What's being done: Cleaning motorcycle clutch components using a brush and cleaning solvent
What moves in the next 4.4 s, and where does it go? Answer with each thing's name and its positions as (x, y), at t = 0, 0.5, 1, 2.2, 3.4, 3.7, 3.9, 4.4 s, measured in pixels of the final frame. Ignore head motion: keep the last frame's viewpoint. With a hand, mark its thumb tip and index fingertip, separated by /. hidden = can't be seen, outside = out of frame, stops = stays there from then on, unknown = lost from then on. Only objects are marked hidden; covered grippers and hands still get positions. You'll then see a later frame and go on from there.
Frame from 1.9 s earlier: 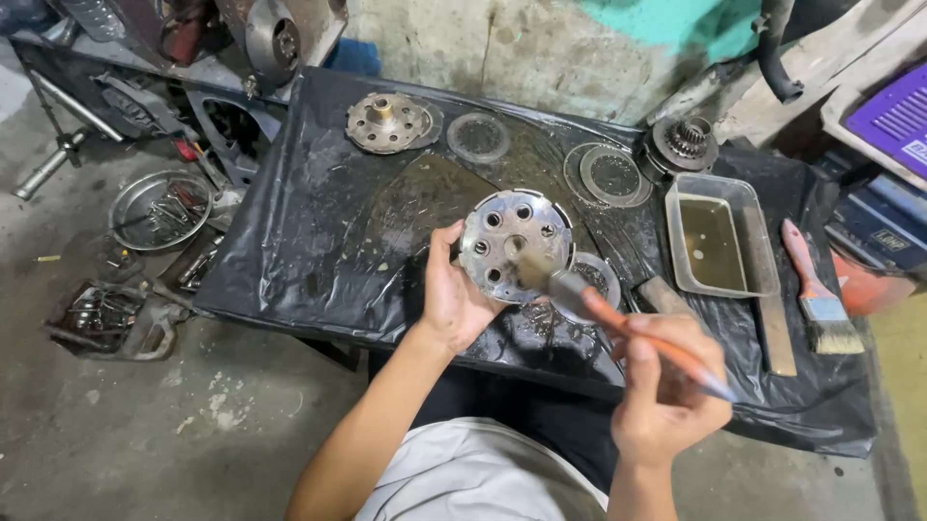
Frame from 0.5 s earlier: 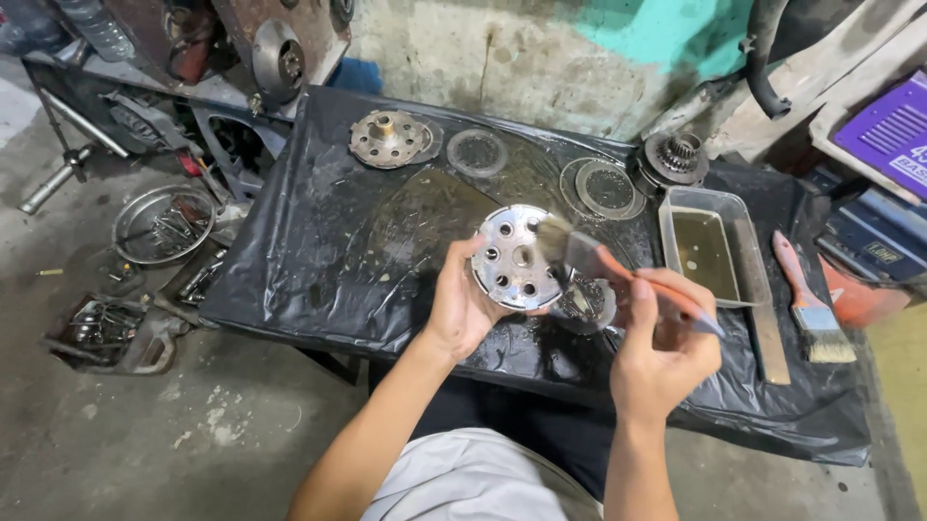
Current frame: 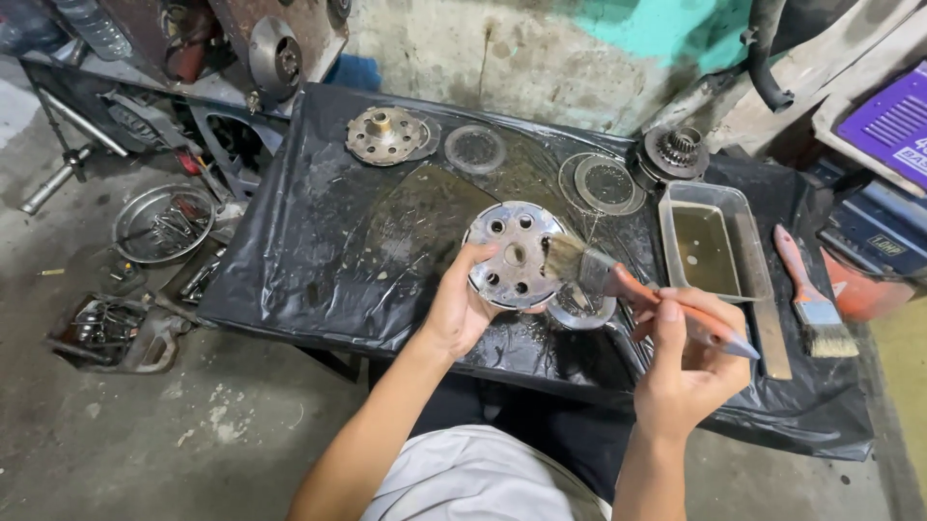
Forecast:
orange-handled paintbrush: (642, 294) (632, 288) (639, 292) (598, 281) (578, 302) (611, 273) (578, 297) (579, 292)
left hand: (495, 247)/(516, 233) (496, 242)/(515, 231) (497, 243)/(515, 238) (476, 235)/(509, 237) stops
right hand: (672, 301)/(673, 299) (656, 298)/(657, 294) (665, 303)/(667, 298) (616, 295)/(616, 289) (595, 315)/(588, 311) (624, 287)/(622, 278) (591, 312)/(586, 310) (600, 304)/(590, 306)

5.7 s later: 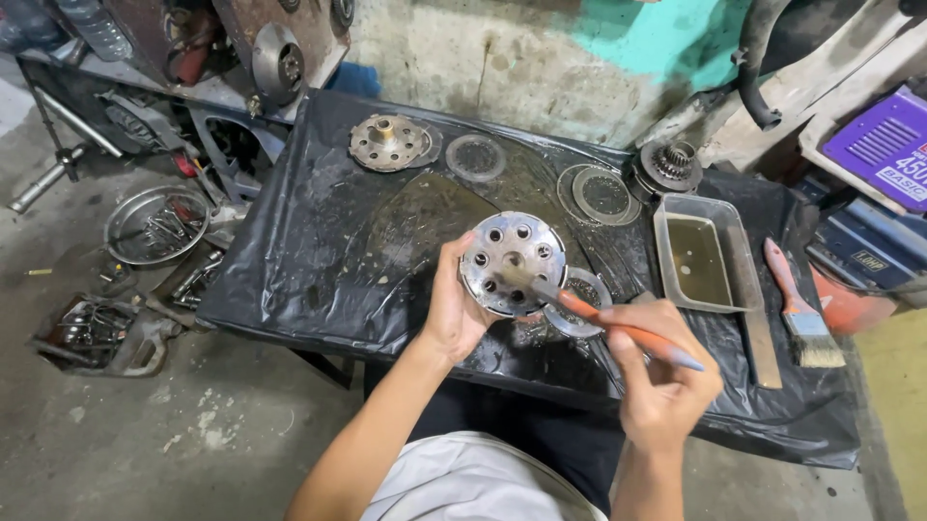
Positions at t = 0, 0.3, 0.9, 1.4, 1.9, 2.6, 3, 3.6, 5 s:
orange-handled paintbrush: (594, 314) (602, 290) (603, 312) (664, 292) (604, 299) (567, 302) (557, 309) (584, 275) (626, 305)
round metal clutch housing: (511, 266) (517, 267) (513, 263) (508, 272) (501, 277) (493, 280) stops
perforated metal clutch plate with hub: (513, 262) (518, 265) (513, 259) (506, 267) (499, 273) (488, 276) stops
left hand: (468, 234)/(515, 232) (469, 234)/(512, 237) (467, 235)/(505, 233) (487, 251)/(494, 244) (486, 254)/(494, 252) (474, 257)/(460, 243) (467, 257)/(452, 250) (484, 327)/(469, 273) (473, 306)/(466, 269)
right hand: (617, 323)/(606, 322) (619, 309)/(614, 302) (627, 322)/(614, 322) (691, 307)/(681, 299) (626, 308)/(613, 307) (590, 311)/(580, 312) (571, 310)/(570, 311) (602, 284)/(598, 282) (659, 321)/(647, 313)

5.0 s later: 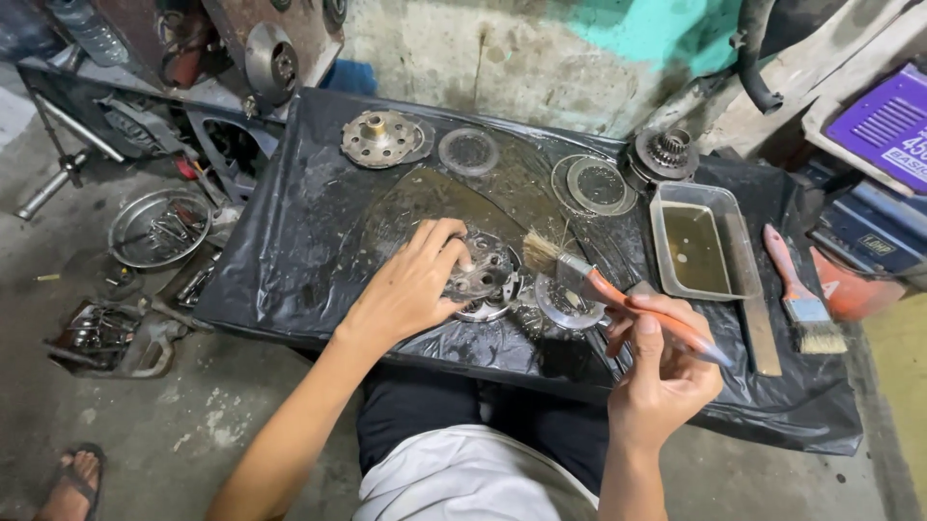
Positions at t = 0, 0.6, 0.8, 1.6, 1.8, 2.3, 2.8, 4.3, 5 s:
orange-handled paintbrush: (617, 297) (617, 304) (628, 304) (618, 296) (626, 320) (607, 329) (623, 341) (568, 311) (571, 360)
perforated metal clutch plate with hub: (477, 268) (471, 247) (480, 249) (490, 270) (497, 271) (507, 276) (497, 278) (523, 307) (514, 287)
left hand: (468, 302)/(460, 265) (485, 279)/(461, 250) (447, 271)/(470, 251) (463, 264)/(452, 238) (474, 262)/(481, 251) (483, 268)/(484, 267) (475, 266)/(487, 254) (482, 288)/(479, 275) (470, 277)/(481, 256)
right hand: (651, 312)/(639, 303) (652, 328)/(645, 316) (676, 333)/(664, 328) (659, 310)/(651, 306) (670, 336)/(660, 333) (643, 354)/(639, 349) (658, 354)/(647, 352) (578, 337)/(573, 329) (583, 386)/(579, 375)

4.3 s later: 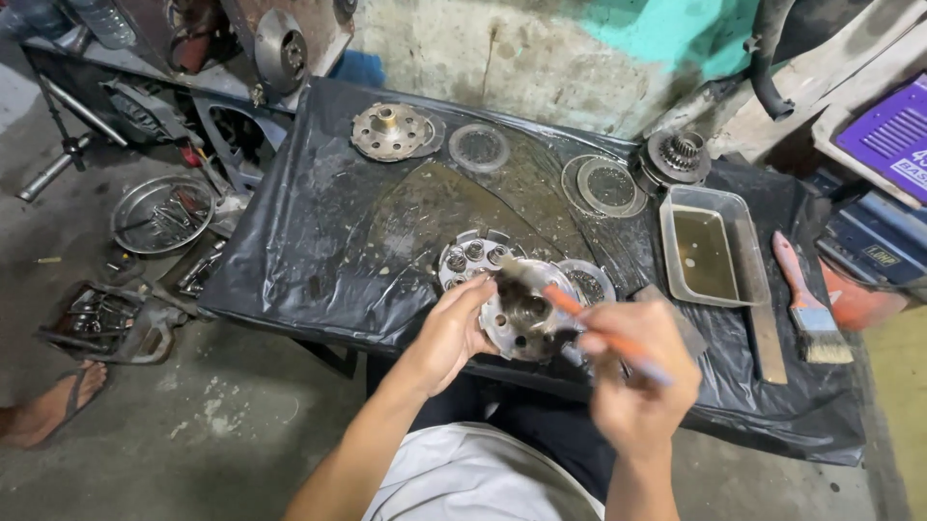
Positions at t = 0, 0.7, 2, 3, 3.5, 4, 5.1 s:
orange-handled paintbrush: (579, 314) (580, 363) (641, 347) (652, 346) (642, 351) (622, 325) (611, 319)
perforated metal clutch plate with hub: (529, 308) (521, 287) (521, 283) (523, 287) (522, 290) (529, 307) (516, 296)
left hand: (489, 287)/(485, 274) (477, 276)/(488, 255) (473, 274)/(481, 252) (478, 278)/(481, 255) (481, 274)/(498, 258) (494, 288)/(505, 265) (478, 270)/(496, 255)
right hand: (589, 340)/(583, 332) (591, 390)/(587, 379) (674, 357)/(662, 360) (685, 362)/(677, 357) (680, 358)/(666, 355) (650, 334)/(644, 328) (639, 333)/(637, 328)

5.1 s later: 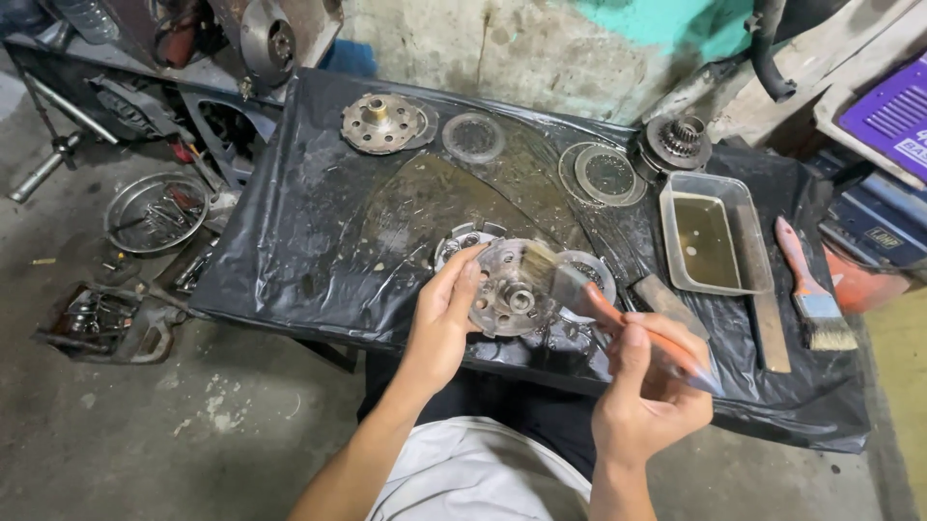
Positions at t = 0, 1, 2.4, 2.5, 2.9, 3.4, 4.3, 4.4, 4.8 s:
orange-handled paintbrush: (611, 313) (624, 333) (617, 325) (631, 311) (612, 345) (622, 330) (612, 324) (622, 315) (604, 332)
perforated metal clutch plate with hub: (513, 289) (497, 275) (507, 295) (510, 300) (503, 279) stops
left hand: (474, 265)/(492, 247) (451, 254)/(473, 239) (468, 266)/(490, 248) (475, 270)/(497, 254) (457, 258)/(474, 242) (457, 259)/(473, 240) (449, 259)/(463, 238) stops
right hand: (640, 327)/(638, 322) (653, 341)/(649, 342) (640, 329)/(632, 331) (662, 316)/(649, 312) (644, 353)/(632, 349) (654, 337)/(645, 336) (639, 334)/(635, 330) (651, 327)/(646, 327) (633, 337)/(621, 338)

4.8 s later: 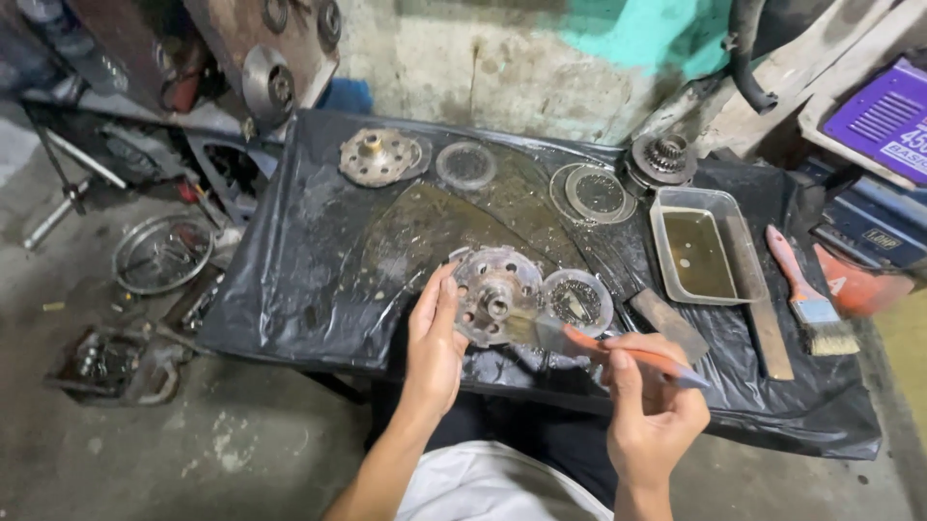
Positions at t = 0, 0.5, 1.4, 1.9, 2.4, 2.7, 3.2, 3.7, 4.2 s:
orange-handled paintbrush: (597, 347) (605, 346) (599, 357) (620, 349) (619, 350) (621, 351) (613, 356) (625, 347) (618, 356)
right hand: (626, 351)/(614, 352) (629, 355)/(617, 353) (620, 360)/(612, 359) (646, 354)/(634, 359) (646, 357)/(637, 357) (648, 360)/(639, 362) (642, 363)/(631, 365) (653, 357)/(645, 357) (647, 364)/(640, 364)

